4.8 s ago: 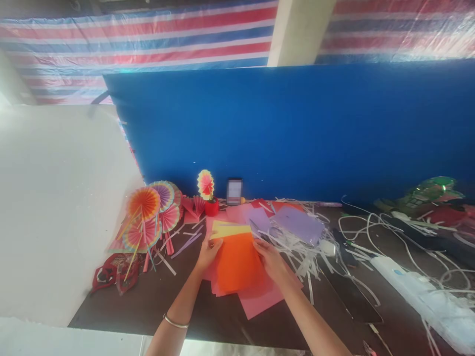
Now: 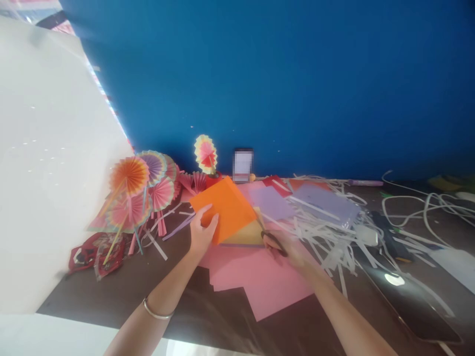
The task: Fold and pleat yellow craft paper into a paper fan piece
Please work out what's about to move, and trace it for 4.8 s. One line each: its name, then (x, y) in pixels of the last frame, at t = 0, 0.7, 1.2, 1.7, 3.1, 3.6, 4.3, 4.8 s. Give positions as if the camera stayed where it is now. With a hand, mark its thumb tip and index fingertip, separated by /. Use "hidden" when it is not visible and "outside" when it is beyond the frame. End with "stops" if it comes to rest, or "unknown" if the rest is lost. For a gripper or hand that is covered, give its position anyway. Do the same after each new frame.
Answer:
right hand: (266, 230)/(277, 248) (266, 228)/(279, 248) (266, 227)/(278, 249) (265, 227)/(279, 248) (264, 227)/(276, 246) (264, 227)/(275, 246) (261, 230)/(269, 245) (261, 231)/(262, 241)

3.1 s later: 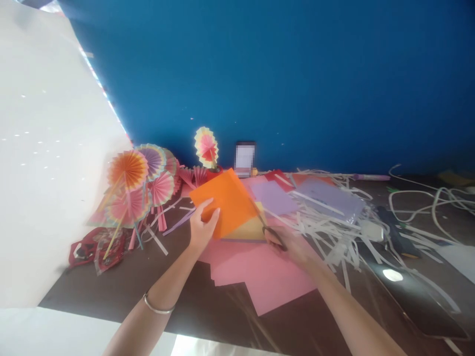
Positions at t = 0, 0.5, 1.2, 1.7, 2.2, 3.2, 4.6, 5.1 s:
orange paper sheet: (224, 203) (224, 202) (223, 203) (223, 203) (223, 202) (228, 207) (232, 210) (235, 213)
right hand: (267, 222)/(280, 242) (267, 223)/(278, 241) (263, 225)/(272, 241) (263, 227)/(265, 236) (262, 226)/(266, 240) (264, 223)/(276, 242) (266, 223)/(274, 241) (266, 224)/(271, 239)

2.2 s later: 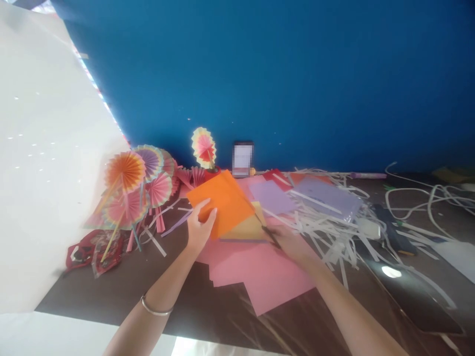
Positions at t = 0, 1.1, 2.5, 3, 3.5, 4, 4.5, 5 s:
orange paper sheet: (220, 203) (226, 207) (230, 210) (232, 213) (237, 220) stops
left hand: (214, 209)/(209, 201) (217, 212)/(213, 203) (221, 215)/(217, 206) (223, 218)/(220, 209) (229, 224)/(227, 214) stops
right hand: (260, 226)/(264, 240) (262, 223)/(274, 241) (263, 223)/(272, 241) (264, 224)/(269, 238) (269, 220)/(273, 238) (271, 219)/(274, 239) (271, 221)/(272, 239) (268, 222)/(277, 240)

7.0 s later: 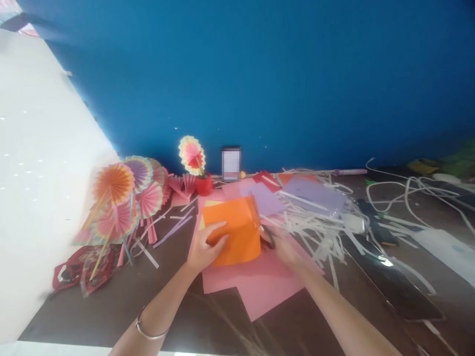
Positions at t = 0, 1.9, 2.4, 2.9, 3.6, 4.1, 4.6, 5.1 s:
orange paper sheet: (232, 231) (208, 211) (212, 213) stops
left hand: (224, 236)/(225, 225) (203, 217)/(198, 208) (206, 219)/(202, 210) stops

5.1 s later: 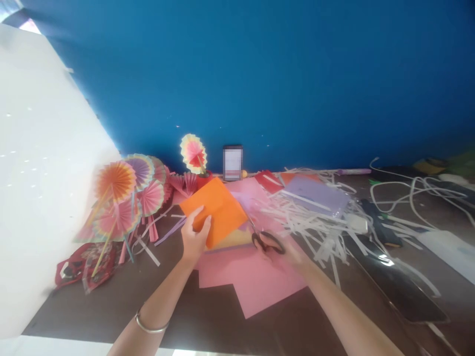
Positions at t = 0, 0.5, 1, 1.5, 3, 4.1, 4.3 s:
right hand: (260, 231)/(267, 253) (260, 230)/(265, 250) (260, 228)/(265, 249) (257, 229)/(267, 245) (256, 227)/(261, 240) (256, 230)/(264, 243) (255, 230)/(264, 243)

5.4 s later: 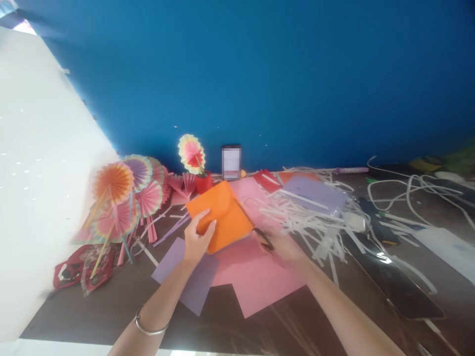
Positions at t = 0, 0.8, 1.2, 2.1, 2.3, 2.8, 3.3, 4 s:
orange paper sheet: (220, 217) (222, 217) (223, 220) (226, 222) (226, 222) (227, 224) stops

